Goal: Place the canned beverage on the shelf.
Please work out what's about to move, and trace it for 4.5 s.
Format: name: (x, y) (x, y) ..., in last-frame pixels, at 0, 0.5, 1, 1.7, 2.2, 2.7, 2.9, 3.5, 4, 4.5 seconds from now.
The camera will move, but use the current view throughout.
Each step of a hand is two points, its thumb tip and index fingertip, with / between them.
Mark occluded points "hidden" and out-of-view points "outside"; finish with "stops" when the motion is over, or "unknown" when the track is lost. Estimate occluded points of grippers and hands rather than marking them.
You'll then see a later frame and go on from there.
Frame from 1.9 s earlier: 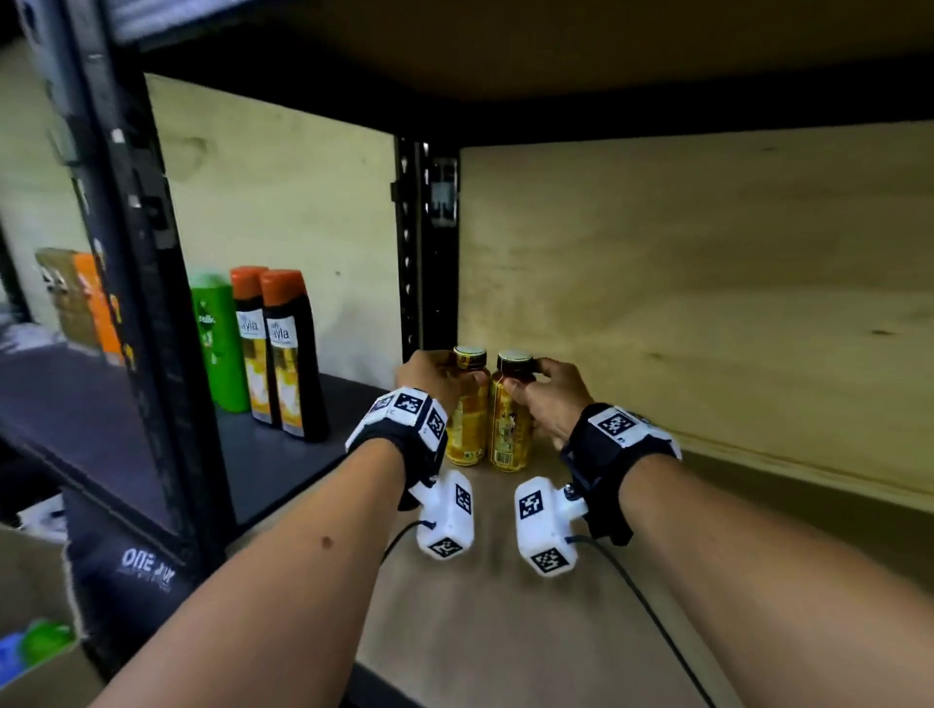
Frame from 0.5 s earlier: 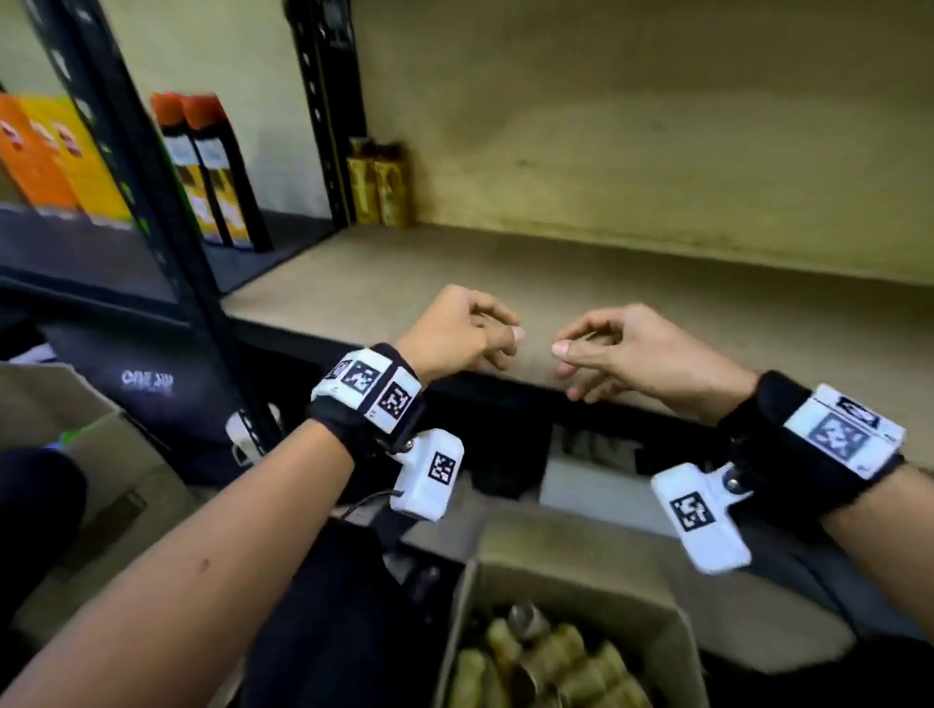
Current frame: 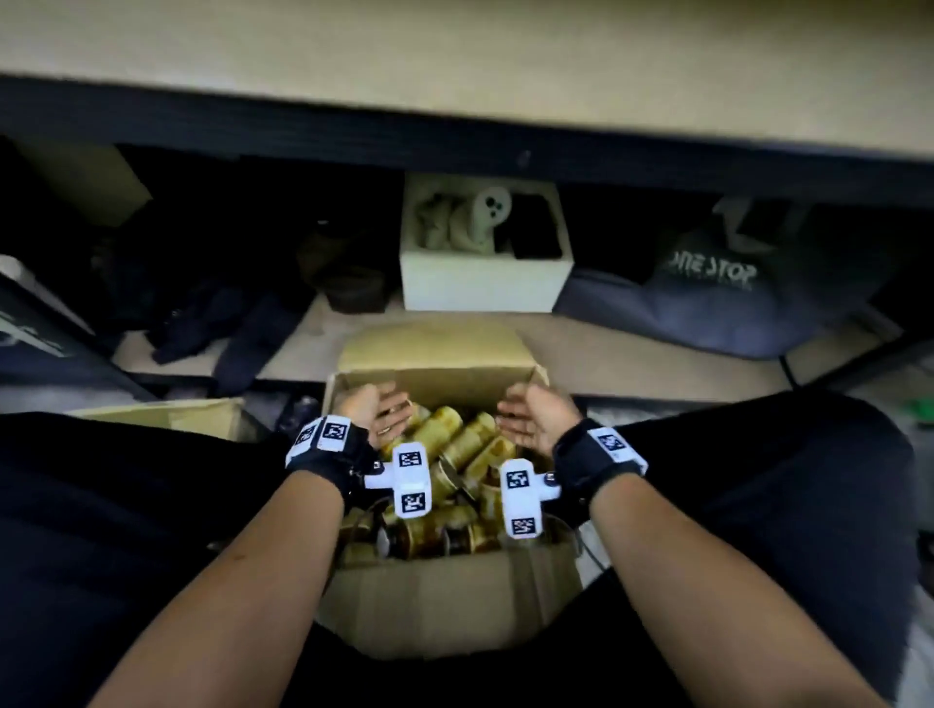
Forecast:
yellow drink bottle with dark cap: (435, 432) (435, 432) (438, 431) (437, 426) (418, 321) outside outside outside outside outside
yellow drink bottle with dark cap: hidden (496, 470) (488, 480) (464, 457) (469, 353) outside outside outside outside outside
left hand: (390, 393)/(405, 389) (430, 428)/(410, 447) (454, 426)/(423, 441) (447, 441)/(452, 430) (447, 328)/(438, 297) outside outside outside outside outside
right hand: (510, 395)/(501, 397) (488, 465)/(492, 463) (471, 483)/(485, 474) (461, 393)/(454, 413) (446, 345)/(451, 315) outside outside outside outside outside

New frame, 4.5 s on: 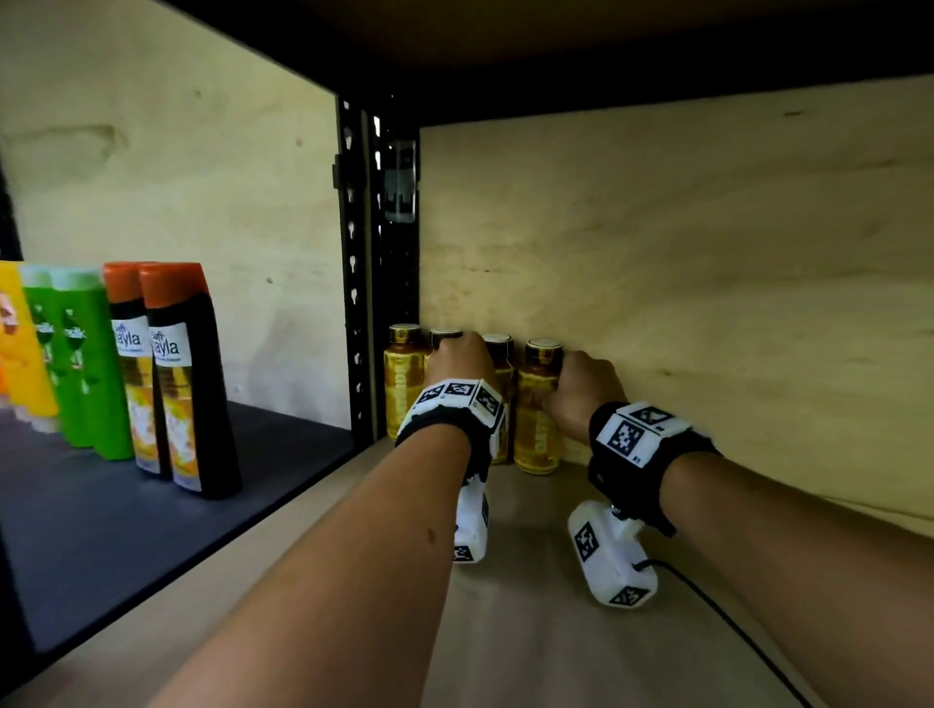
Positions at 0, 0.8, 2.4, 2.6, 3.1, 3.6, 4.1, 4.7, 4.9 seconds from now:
yellow drink bottle with dark cap: (499, 394) (479, 395) stops
yellow drink bottle with dark cap: (539, 409) (519, 388) stops

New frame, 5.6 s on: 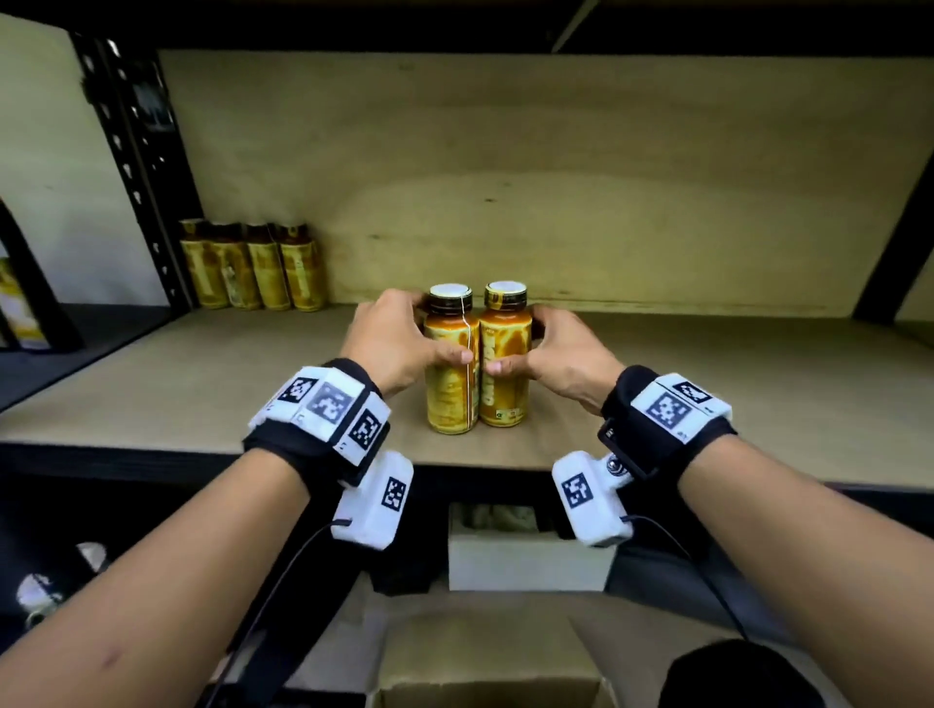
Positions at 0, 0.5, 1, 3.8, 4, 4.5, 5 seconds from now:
yellow drink bottle with dark cap: (451, 359) (349, 289) (335, 269) hidden hidden hidden hidden
yellow drink bottle with dark cap: (505, 355) (389, 298) (363, 270) hidden hidden hidden hidden
yellow drink bottle with dark cap: hidden hidden hidden hidden outside outside (491, 707)
left hand: (486, 354)/(446, 312) (354, 279)/(335, 269) (339, 261)/(315, 243) outside outside outside outside/(502, 659)
right hand: (480, 370)/(498, 326) (371, 303)/(395, 280) (354, 271)/(364, 258) outside outside outside/(532, 705) (513, 684)/(530, 667)

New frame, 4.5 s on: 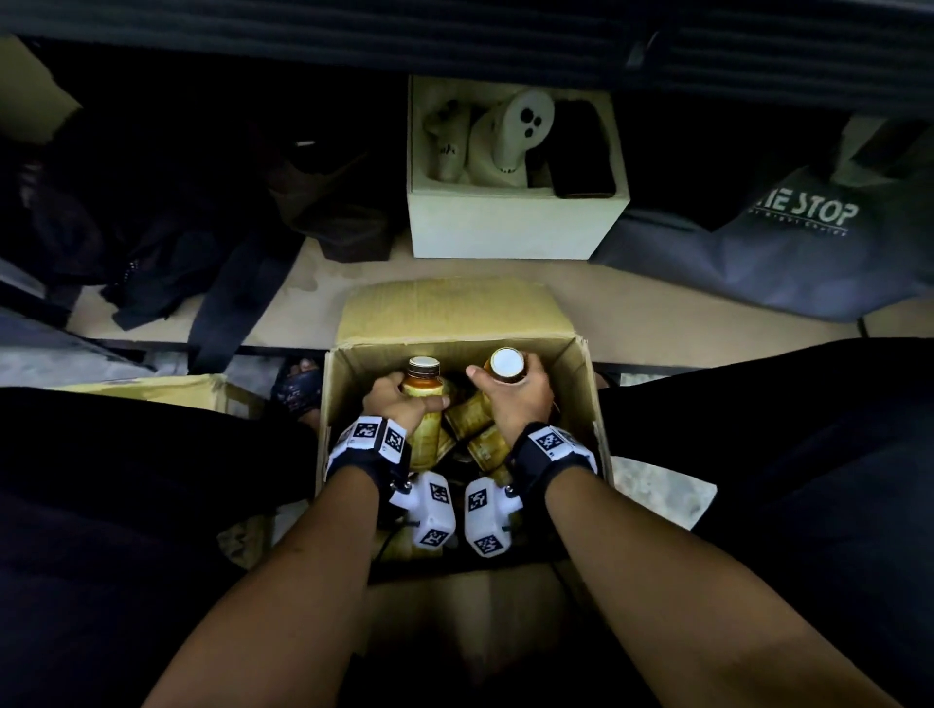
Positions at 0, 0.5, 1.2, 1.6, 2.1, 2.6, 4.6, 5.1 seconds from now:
yellow drink bottle with dark cap: (423, 410) (459, 346) outside outside outside outside hidden hidden
yellow drink bottle with dark cap: (505, 385) (522, 377) hidden outside outside outside hidden hidden
left hand: (450, 395)/(425, 381) (486, 377)/(478, 331) unknown
right hand: (469, 368)/(503, 363) (489, 356)/(511, 338) unknown

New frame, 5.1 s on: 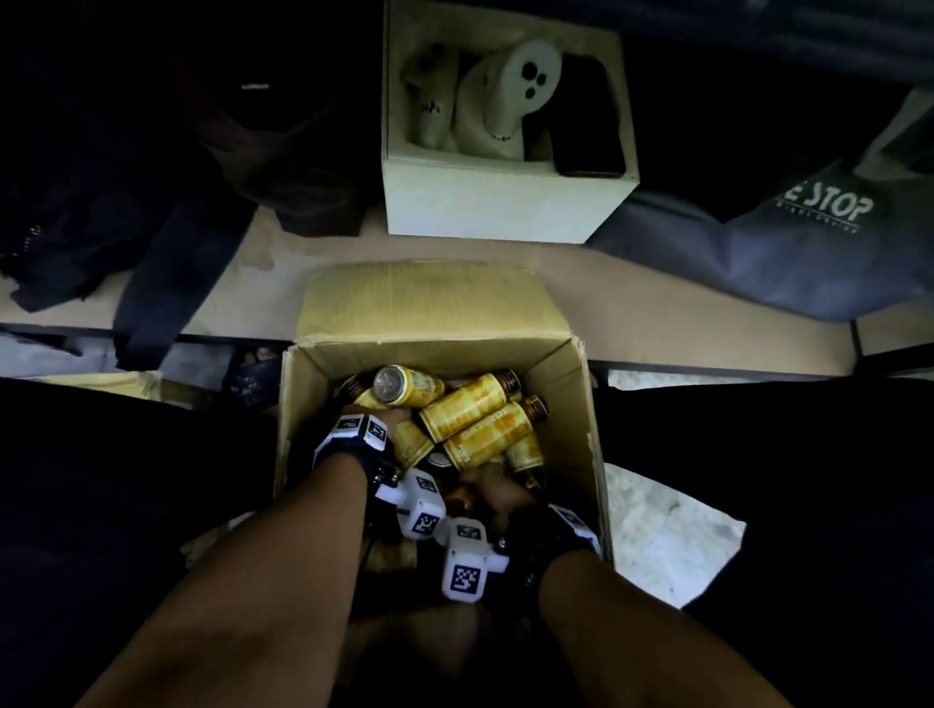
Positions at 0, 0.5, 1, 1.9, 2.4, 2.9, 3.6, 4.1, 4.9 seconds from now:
yellow drink bottle with dark cap: (406, 438) (394, 403) (489, 280) hidden outside outside outside stops
yellow drink bottle with dark cap: (467, 499) (490, 465) (571, 237) outside outside outside outside stops
left hand: (405, 421)/(395, 381) (413, 432)/(391, 412) (504, 390)/(520, 251) unknown
right hand: (460, 484)/(447, 493) (487, 458)/(488, 450) (585, 385)/(715, 222) unknown

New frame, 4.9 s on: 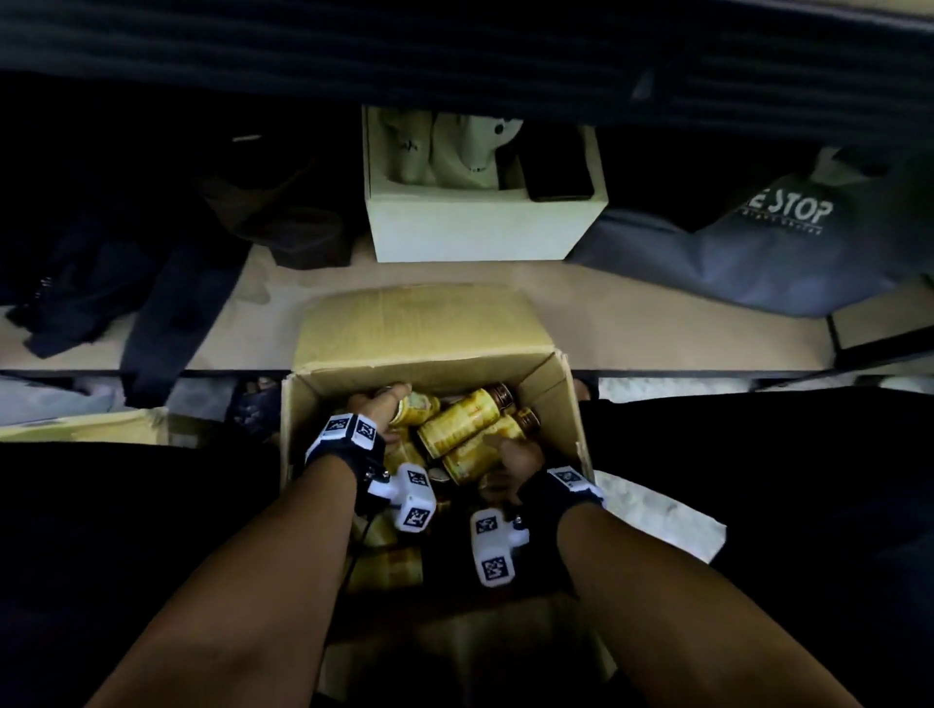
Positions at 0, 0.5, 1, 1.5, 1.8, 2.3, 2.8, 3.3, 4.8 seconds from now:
yellow drink bottle with dark cap: (413, 409) (414, 432) (437, 462) (553, 350) hidden hidden outside outside hidden
yellow drink bottle with dark cap: (486, 447) (476, 446) (481, 417) hidden hidden hidden outside outside hidden
left hand: (415, 384)/(384, 400) (434, 405)/(421, 441) (458, 471)/(455, 471) (627, 430)/(654, 309) unknown
right hand: (481, 439)/(489, 445) (469, 415)/(483, 433) (449, 398)/(469, 384) (855, 596)/(807, 267) unknown

